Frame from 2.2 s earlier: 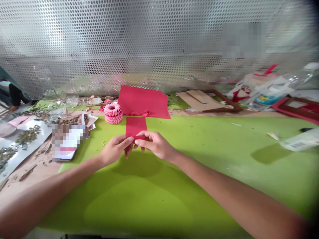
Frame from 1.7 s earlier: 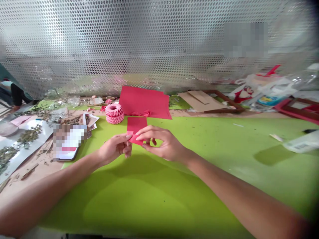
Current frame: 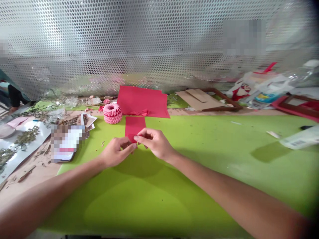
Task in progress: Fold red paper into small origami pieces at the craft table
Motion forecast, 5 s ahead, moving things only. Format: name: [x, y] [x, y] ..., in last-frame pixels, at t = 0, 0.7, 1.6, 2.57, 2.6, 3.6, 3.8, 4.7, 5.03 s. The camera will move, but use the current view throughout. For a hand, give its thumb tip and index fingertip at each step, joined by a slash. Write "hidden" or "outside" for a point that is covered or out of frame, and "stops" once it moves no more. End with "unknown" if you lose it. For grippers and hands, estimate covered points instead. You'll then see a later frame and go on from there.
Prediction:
left hand: [136, 144]/[132, 152] [137, 144]/[133, 150] [134, 141]/[131, 147] [133, 137]/[132, 136] [133, 136]/[130, 136] [128, 138]/[129, 138] [128, 138]/[129, 138] [134, 136]/[129, 146] [135, 139]/[134, 148]
right hand: [134, 138]/[137, 141] [132, 140]/[136, 143] [134, 141]/[139, 146] [137, 139]/[135, 138] [137, 140]/[135, 139] [134, 145]/[132, 145] [133, 143]/[132, 143] [134, 141]/[134, 145] [135, 141]/[136, 144]

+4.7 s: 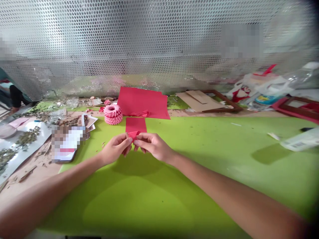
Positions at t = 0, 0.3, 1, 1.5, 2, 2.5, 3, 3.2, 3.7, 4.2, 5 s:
small folded red paper piece: [133, 135] [134, 137] [135, 140] [135, 141] [133, 143] [131, 138] [133, 141] [133, 142] [137, 141] [136, 143] [133, 142]
left hand: [134, 137]/[130, 147] [136, 140]/[134, 149] [135, 144]/[131, 152] [132, 145]/[132, 148] [132, 145]/[131, 148] [130, 139]/[126, 152] [133, 143]/[134, 150] [132, 142]/[130, 151] [132, 143]/[137, 140] [128, 143]/[135, 143] [132, 139]/[132, 147]
right hand: [134, 141]/[134, 145] [135, 141]/[136, 145] [136, 140]/[137, 146] [138, 137]/[140, 145] [135, 143]/[137, 149] [139, 135]/[138, 142] [135, 140]/[137, 146] [136, 140]/[137, 146] [138, 135]/[138, 140] [135, 137]/[137, 143] [134, 142]/[138, 149]

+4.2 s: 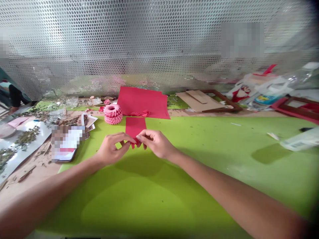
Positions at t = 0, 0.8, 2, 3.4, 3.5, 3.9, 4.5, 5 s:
left hand: [128, 142]/[135, 143] [132, 139]/[132, 147] [133, 142]/[126, 149] [134, 146]/[134, 145] [134, 145]/[134, 145] [136, 142]/[130, 140] [135, 142]/[131, 154] [132, 134]/[129, 145]
right hand: [135, 137]/[137, 143] [134, 142]/[138, 149] [134, 144]/[136, 151] [136, 143]/[139, 150] [136, 143]/[138, 150] [135, 145]/[139, 152] [133, 146]/[138, 153] [136, 140]/[135, 140]

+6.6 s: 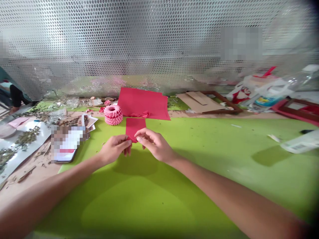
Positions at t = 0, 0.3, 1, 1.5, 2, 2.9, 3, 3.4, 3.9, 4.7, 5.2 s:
small folded red paper piece: [133, 139] [133, 143] [136, 143] [136, 144] [135, 143] [135, 143] [134, 143] [135, 143] [135, 142] [134, 142] [137, 146]
left hand: [133, 141]/[131, 149] [134, 146]/[134, 141] [134, 145]/[133, 147] [134, 147]/[134, 149] [132, 145]/[133, 147] [134, 144]/[133, 149] [133, 144]/[133, 149] [135, 144]/[134, 150] [134, 143]/[133, 149] [137, 145]/[135, 151] [136, 147]/[132, 156]
right hand: [138, 137]/[136, 139] [136, 145]/[137, 150] [137, 147]/[138, 152] [138, 151]/[140, 156] [137, 148]/[140, 154] [135, 145]/[137, 150] [135, 144]/[137, 150] [135, 145]/[138, 150] [135, 143]/[139, 149] stops

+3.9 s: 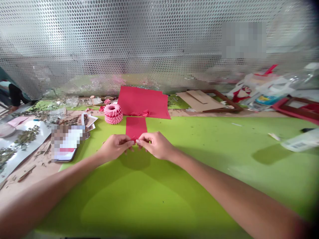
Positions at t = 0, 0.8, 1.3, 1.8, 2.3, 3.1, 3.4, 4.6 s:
small red paper rectangle: [136, 127] [136, 127] [136, 127] [136, 127] [136, 128] [141, 140] [136, 135] [133, 138]
left hand: [135, 142]/[133, 148] [137, 144]/[136, 151] [136, 147]/[132, 155] [136, 144]/[132, 152] [136, 146]/[138, 135] [137, 152]/[139, 136] [132, 139]/[134, 130] [130, 132]/[130, 126]
right hand: [136, 142]/[139, 148] [135, 141]/[139, 148] [136, 140]/[141, 148] [134, 142]/[138, 148] [143, 129]/[146, 135] [145, 136]/[144, 127] [141, 140]/[138, 129] [143, 132]/[137, 133]

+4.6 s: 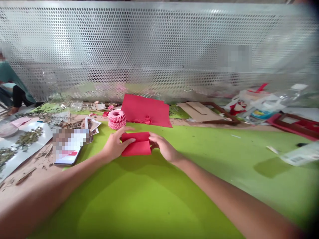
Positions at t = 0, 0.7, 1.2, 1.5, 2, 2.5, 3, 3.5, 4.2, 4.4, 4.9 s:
small red paper rectangle: [136, 144] [144, 145] [136, 149] [136, 149] [136, 148] [135, 152] [134, 154] [133, 152] [133, 155] stops
left hand: [133, 138]/[133, 132] [139, 166]/[147, 156] [135, 144]/[136, 140] [135, 144]/[135, 140] [133, 140]/[135, 141] [134, 144]/[136, 145] [129, 145]/[134, 144] [133, 174]/[133, 159] [128, 179]/[132, 159] [137, 181]/[138, 161] [120, 171]/[124, 164]
right hand: [146, 138]/[140, 139] [147, 134]/[147, 132] [145, 145]/[138, 143] [143, 140]/[139, 139] [142, 142]/[141, 139] [139, 147]/[139, 147] [140, 149]/[135, 149] unknown

